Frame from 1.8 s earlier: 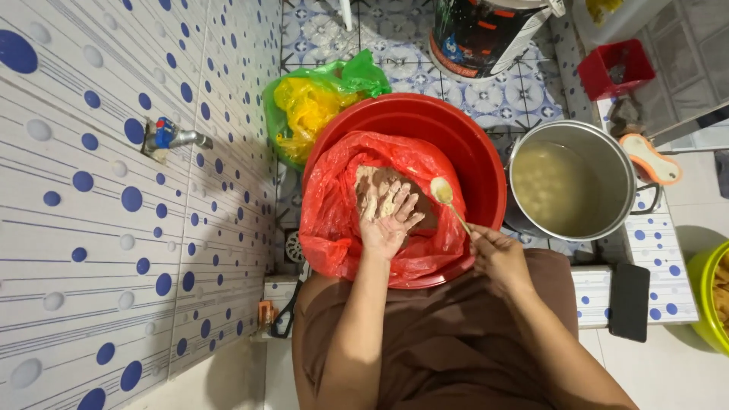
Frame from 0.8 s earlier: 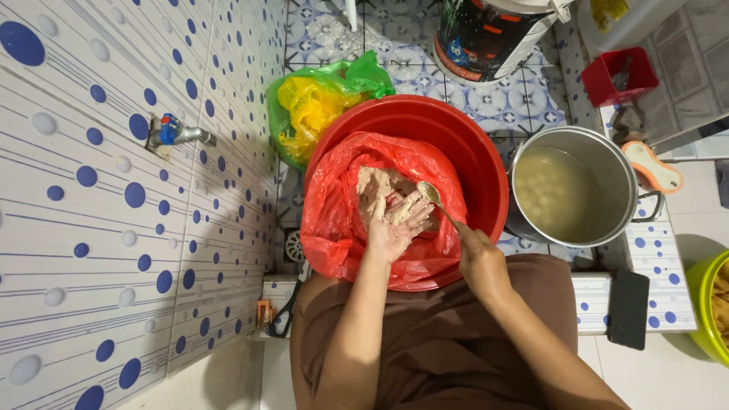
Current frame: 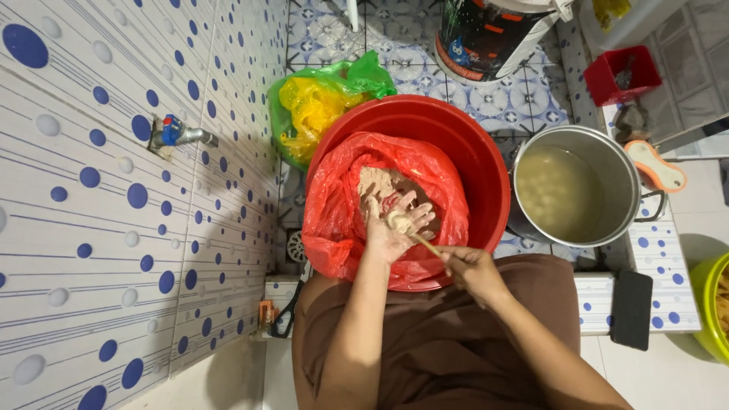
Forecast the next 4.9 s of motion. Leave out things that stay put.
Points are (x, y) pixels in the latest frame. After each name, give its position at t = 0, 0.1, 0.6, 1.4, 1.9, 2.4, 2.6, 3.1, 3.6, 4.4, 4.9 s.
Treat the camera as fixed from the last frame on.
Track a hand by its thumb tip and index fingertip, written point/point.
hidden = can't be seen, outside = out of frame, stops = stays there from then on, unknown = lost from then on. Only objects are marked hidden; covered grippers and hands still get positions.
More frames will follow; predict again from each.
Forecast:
metal spoon: (420, 239) (431, 233) (429, 233) (433, 231) (425, 235) (431, 232) (440, 227) (431, 226) (433, 220) (430, 238) (448, 224)
small beige dough ball: (400, 222) (410, 216) (413, 237) (402, 222) (401, 217) (402, 219) (397, 218) (401, 216) (407, 213) (411, 217) (432, 203)
left hand: (367, 196)/(414, 193) (375, 196)/(421, 203) (405, 199)/(419, 225) (400, 195)/(400, 215) (398, 204)/(405, 215) (401, 205)/(408, 207) (395, 201)/(399, 209) (379, 193)/(399, 203) (366, 197)/(408, 197) (370, 194)/(420, 191) (417, 205)/(410, 192)
right hand: (444, 255)/(437, 247) (452, 249)/(446, 242) (476, 250)/(462, 242) (464, 262)/(452, 249) (461, 266)/(448, 250) (467, 258)/(456, 248) (480, 252)/(467, 241) (458, 249)/(446, 238) (459, 250)/(446, 237) (447, 256)/(440, 249) (475, 250)/(464, 239)

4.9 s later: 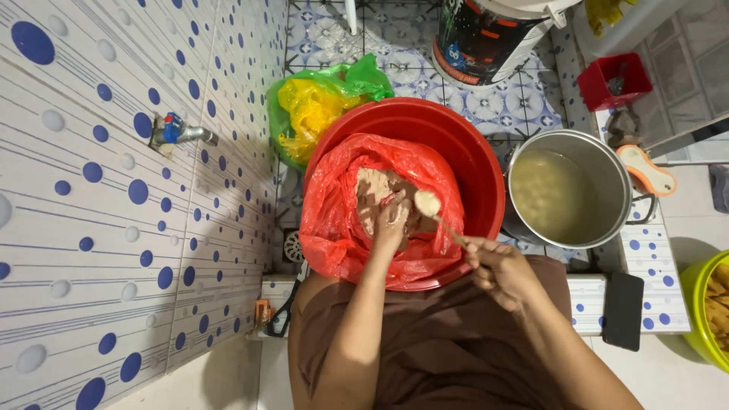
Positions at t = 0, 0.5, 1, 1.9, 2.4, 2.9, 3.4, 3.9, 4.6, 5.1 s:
metal spoon: (443, 223) (428, 240) (431, 237) (423, 251) (420, 251) (420, 257) (434, 228) (427, 234) (444, 214) (446, 209)
small beige dough ball: (427, 203) (410, 221) (413, 221) (400, 237) (396, 238) (405, 238) (419, 211) (410, 237) (377, 205) (389, 209)
left hand: (413, 205)/(406, 192) (399, 221)/(387, 198) (405, 220)/(394, 198) (342, 194)/(386, 177) (340, 194)/(393, 180) (345, 199)/(363, 175) (386, 199)/(401, 209) (400, 199)/(419, 223) (366, 197)/(377, 201) (414, 211)/(400, 215)
right hand: (469, 249)/(458, 238) (451, 264)/(443, 255) (453, 256)/(446, 249) (454, 265)/(443, 257) (449, 270)/(438, 260) (439, 277)/(433, 268) (458, 251)/(451, 242) (466, 252)/(452, 245) (472, 242)/(461, 230) (470, 236)/(463, 225)

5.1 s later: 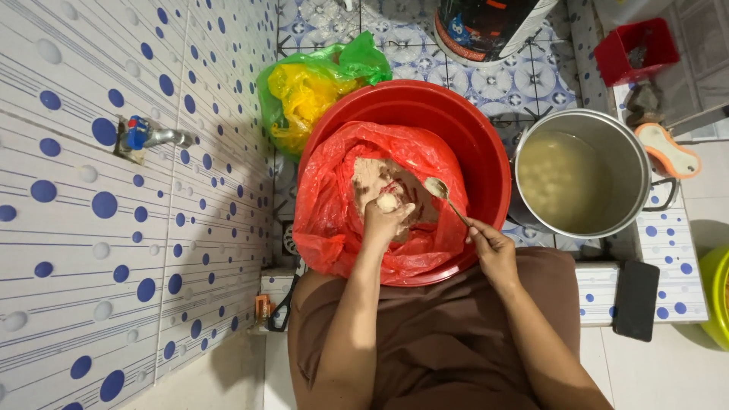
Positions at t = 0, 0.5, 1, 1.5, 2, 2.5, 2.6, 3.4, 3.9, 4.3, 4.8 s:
metal spoon: (449, 202) (452, 200) (452, 201) (451, 202) (451, 202) (450, 201) (450, 201) (442, 207) (425, 209) (424, 221) (515, 198)
small beige dough ball: (387, 203) (393, 199) (395, 202) (395, 201) (395, 203) (400, 204) (400, 206) (400, 204) (398, 206) (401, 207) (498, 174)
left hand: (413, 205)/(399, 209) (413, 199)/(407, 190) (421, 208)/(405, 215) (421, 204)/(410, 195) (429, 206)/(413, 209) (426, 212)/(416, 199) (425, 214)/(415, 206) (428, 212)/(415, 202) (426, 211)/(414, 207) (415, 218)/(411, 210) (406, 217)/(402, 216)
right hand: (473, 229)/(466, 218) (473, 226)/(467, 215) (474, 226)/(468, 215) (472, 227)/(467, 215) (473, 227)/(467, 215) (471, 226)/(466, 216) (472, 226)/(466, 216) (473, 235)/(460, 223) (457, 239)/(447, 229) (451, 247)/(439, 240) (540, 223)/(534, 230)

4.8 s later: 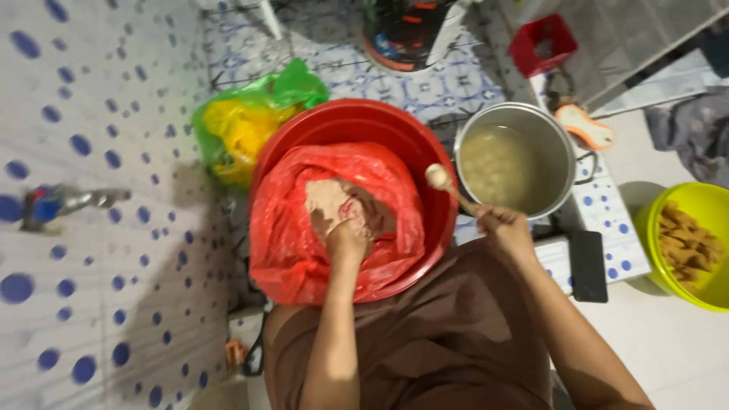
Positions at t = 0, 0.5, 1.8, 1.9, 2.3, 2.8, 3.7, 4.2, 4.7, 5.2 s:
metal spoon: (456, 195) (489, 161) (499, 155) (498, 159) (580, 203) (564, 251) (437, 262) (438, 258) (418, 260) (398, 310)
small beige dough ball: (436, 175) (475, 149) hidden hidden hidden hidden hidden hidden hidden hidden
left hand: (363, 230)/(359, 230) (362, 234)/(359, 233) (363, 232)/(360, 233) (364, 232)/(359, 231) (341, 237)/(331, 234) (349, 263)/(337, 264) (338, 244)/(361, 232) (341, 251)/(372, 238) (331, 258)/(374, 240) (321, 272)/(372, 241)
right hand: (482, 214)/(478, 221) (503, 171)/(496, 165) (515, 172)/(510, 168) (514, 175)/(508, 169) (582, 223)/(564, 232) (573, 275)/(566, 273) (460, 287)/(449, 265) (461, 289)/(450, 268) (456, 296)/(438, 280) (430, 338)/(416, 320)

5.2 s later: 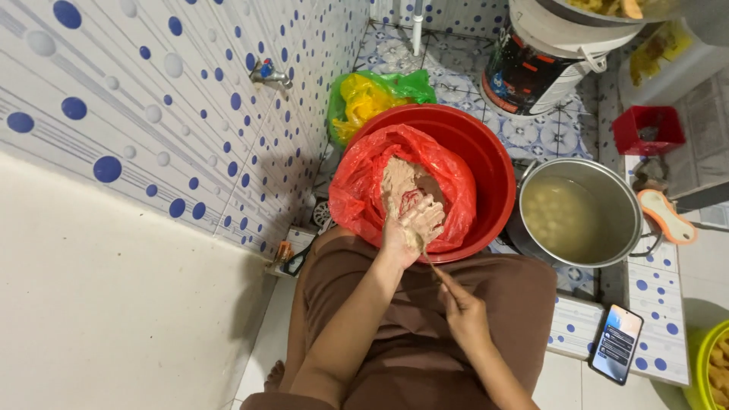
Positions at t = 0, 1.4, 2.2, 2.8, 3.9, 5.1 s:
metal spoon: (427, 257) (437, 262) (483, 217) (490, 213) stops
left hand: (387, 195)/(432, 197) (431, 233)/(431, 258) (405, 196)/(405, 197) (397, 199)/(391, 203) (397, 179)/(397, 182) (424, 192)/(416, 180)
right hand: (443, 291)/(438, 271) (486, 291)/(460, 268) (495, 246)/(493, 230) (499, 242)/(499, 226) stops

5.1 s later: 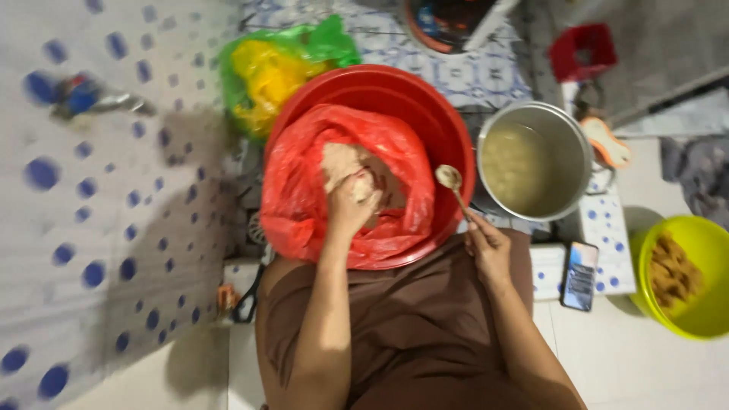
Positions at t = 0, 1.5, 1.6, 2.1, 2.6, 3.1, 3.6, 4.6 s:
metal spoon: (459, 197) (458, 200) (458, 201) (458, 201) (456, 201) (456, 200) (455, 200) (443, 195)
left hand: (380, 190)/(367, 177) (389, 194)/(379, 182) (392, 198)/(378, 186) (356, 176)/(374, 201) (381, 195)/(369, 202) (391, 195)/(379, 179) (391, 191)/(376, 193) (391, 192)/(382, 186)

